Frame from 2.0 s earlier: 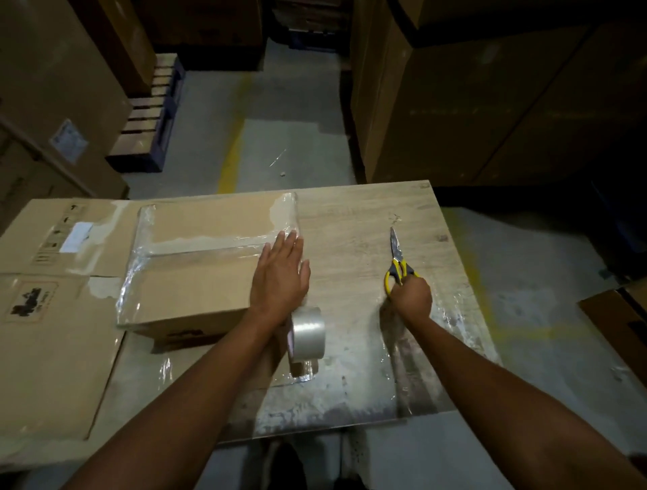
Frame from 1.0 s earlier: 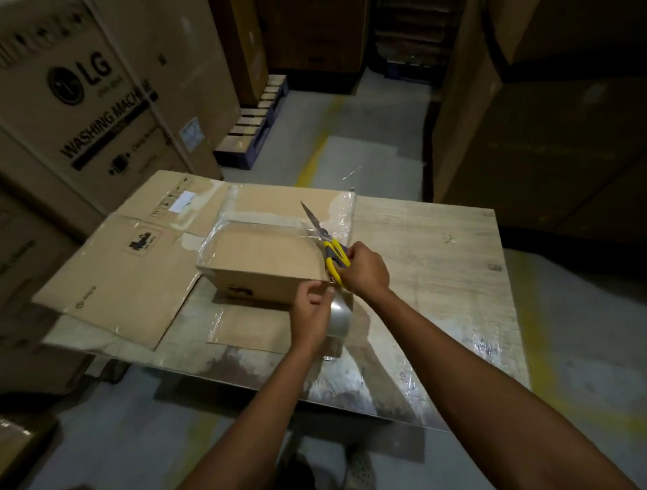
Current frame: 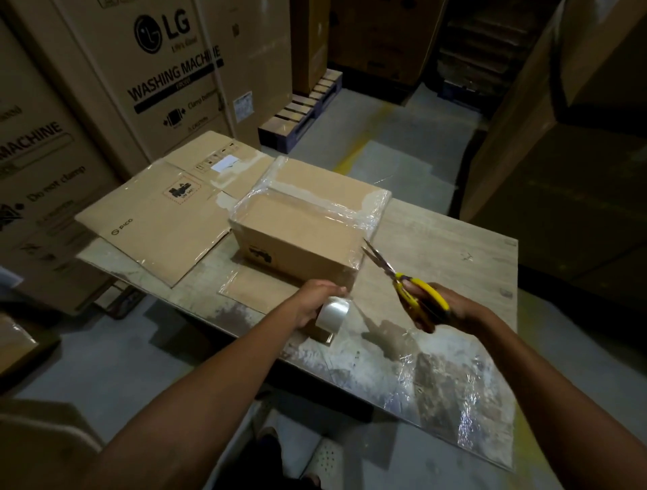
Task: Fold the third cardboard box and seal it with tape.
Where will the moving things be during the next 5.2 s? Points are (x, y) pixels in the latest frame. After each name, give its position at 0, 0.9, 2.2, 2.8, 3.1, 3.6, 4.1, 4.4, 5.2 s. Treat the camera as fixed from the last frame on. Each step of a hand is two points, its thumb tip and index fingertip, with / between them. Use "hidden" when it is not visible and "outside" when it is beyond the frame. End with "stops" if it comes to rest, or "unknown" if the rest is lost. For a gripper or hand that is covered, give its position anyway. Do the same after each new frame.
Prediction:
yellow-handled scissors: (404, 283) (390, 305) (435, 308) (443, 284) (440, 299) stops
roll of clear tape: (333, 314) (335, 317) (362, 190) (364, 190) (363, 189) (364, 191) (357, 190) (357, 189) (354, 180)
left hand: (346, 294)/(347, 297) (349, 296)/(343, 299) (363, 219)/(369, 220) (368, 214)/(368, 216) (370, 213)/(368, 215) (369, 216)/(370, 216) (358, 224)/(362, 221) (361, 221)/(364, 220) (366, 198)/(369, 199)
right hand: (397, 286)/(410, 310) (377, 310)/(394, 323) (436, 305)/(445, 333) (429, 277)/(425, 279) (361, 247)/(366, 241) (338, 262)/(354, 239) (349, 281)/(358, 241) (353, 278)/(364, 242) (368, 203)/(374, 190)

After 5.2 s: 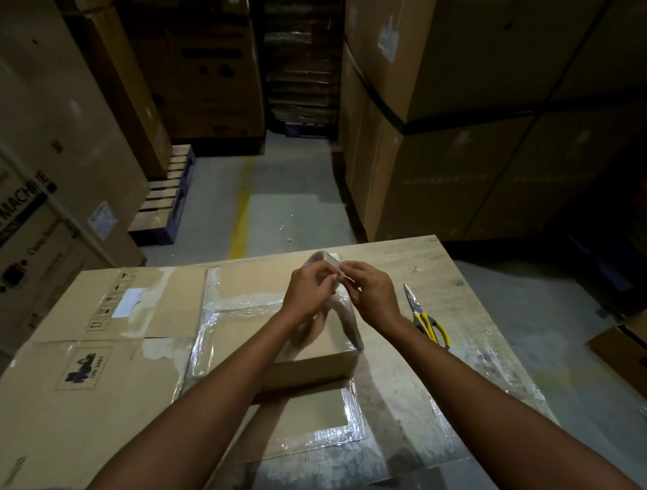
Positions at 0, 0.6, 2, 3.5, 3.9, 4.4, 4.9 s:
taped PICO cardboard box: (273, 321) (273, 321) (262, 324) stops
roll of clear tape: (323, 269) (333, 282) (442, 279) (429, 285) stops
left hand: (335, 276)/(340, 277) (344, 274)/(344, 259) (359, 269)/(350, 259) (221, 304)/(203, 279) (219, 305)/(204, 278) (186, 312)/(166, 297) (175, 336)/(182, 336)
right hand: (340, 280)/(337, 264) (348, 266)/(345, 268) (440, 294)/(433, 293) (311, 293)/(335, 275) (308, 294)/(329, 275) (239, 305)/(234, 290) (177, 315)/(179, 300)

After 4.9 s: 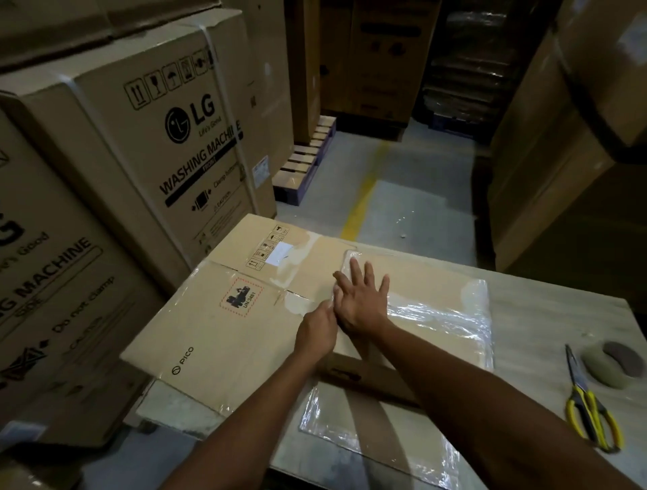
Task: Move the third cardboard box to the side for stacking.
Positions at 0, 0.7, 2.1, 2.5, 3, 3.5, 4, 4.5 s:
taped PICO cardboard box: (409, 328) (409, 328) (448, 294) (428, 321) (429, 321) (430, 328) (425, 323) (422, 316)
left hand: (332, 306)/(333, 307) (417, 303)/(403, 274) (352, 250)/(365, 261) (356, 282)/(358, 294) (385, 313)/(388, 307) (391, 274)/(388, 295) (385, 287)/(380, 278) (386, 256)/(361, 230)
right hand: (337, 288)/(337, 273) (464, 330)/(490, 314) (568, 330)/(525, 340) (512, 342)/(496, 368) (445, 335)/(451, 337) (456, 350)/(450, 347) (447, 316)/(461, 299) (447, 320)/(446, 312)

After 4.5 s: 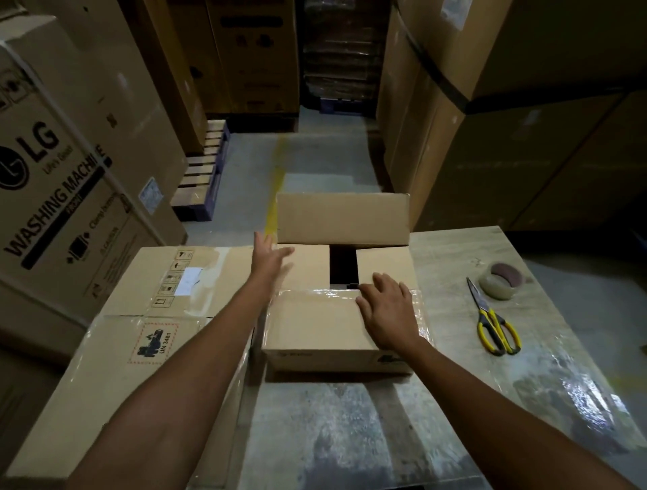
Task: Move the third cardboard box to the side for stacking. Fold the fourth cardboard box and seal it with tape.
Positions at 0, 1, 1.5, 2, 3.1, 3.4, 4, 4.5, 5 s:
taped PICO cardboard box: (342, 298) (342, 314) (323, 313) outside hidden hidden hidden hidden hidden
left hand: (292, 253)/(262, 234) (282, 296)/(264, 282) (251, 325)/(214, 303) unknown
right hand: (362, 295)/(361, 288) (381, 292)/(412, 283) (370, 280)/(388, 266) (94, 478)/(124, 412) unknown

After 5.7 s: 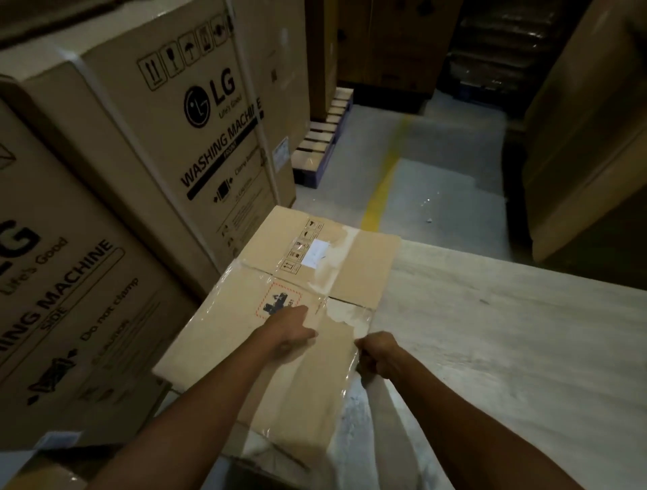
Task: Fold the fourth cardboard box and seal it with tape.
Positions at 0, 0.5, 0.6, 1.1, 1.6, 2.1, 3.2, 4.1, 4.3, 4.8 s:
PICO cardboard box with torn patches and white label: (288, 328) (328, 322) (347, 315) (423, 335) (439, 333) (439, 265) (441, 303) (444, 307) (454, 304) (449, 306)
left hand: (317, 334)/(301, 322) (422, 275)/(400, 271) (468, 256)/(444, 241) (564, 274)/(579, 275) (489, 262)/(502, 269) (416, 170)/(427, 159) (536, 257)/(507, 214) (534, 342)/(528, 296) (527, 309)/(510, 271) (528, 311)/(491, 264)
right hand: (354, 350)/(357, 353) (437, 300)/(444, 300) (478, 279)/(490, 293) (612, 323)/(609, 313) (632, 296)/(613, 328) outside (634, 285)/(634, 283) (578, 289)/(534, 293) outside/(578, 281) (562, 320)/(559, 314)

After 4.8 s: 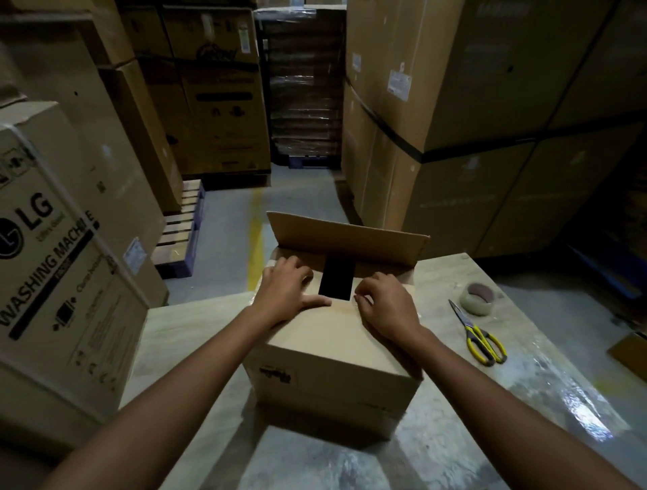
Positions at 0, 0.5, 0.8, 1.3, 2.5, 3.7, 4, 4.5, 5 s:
PICO cardboard box with torn patches and white label: (336, 328) (331, 328) (324, 338) (307, 338) (301, 337) (303, 342) (303, 338) (306, 336) (308, 333)
left hand: (333, 298)/(309, 278) (311, 280)/(268, 249) (284, 281)/(272, 258) (256, 280)/(247, 284) (292, 296)/(275, 278) (308, 306)/(302, 287) (335, 303)/(331, 283) (358, 294)/(346, 273) (363, 288)/(354, 270)
right hand: (356, 295)/(355, 292) (385, 249)/(379, 240) (341, 306)/(350, 288) (304, 314)/(322, 290) (322, 324)/(343, 302) (325, 329)/(335, 310) (343, 321)/(344, 304) (427, 317)/(433, 301) (458, 320)/(461, 317)

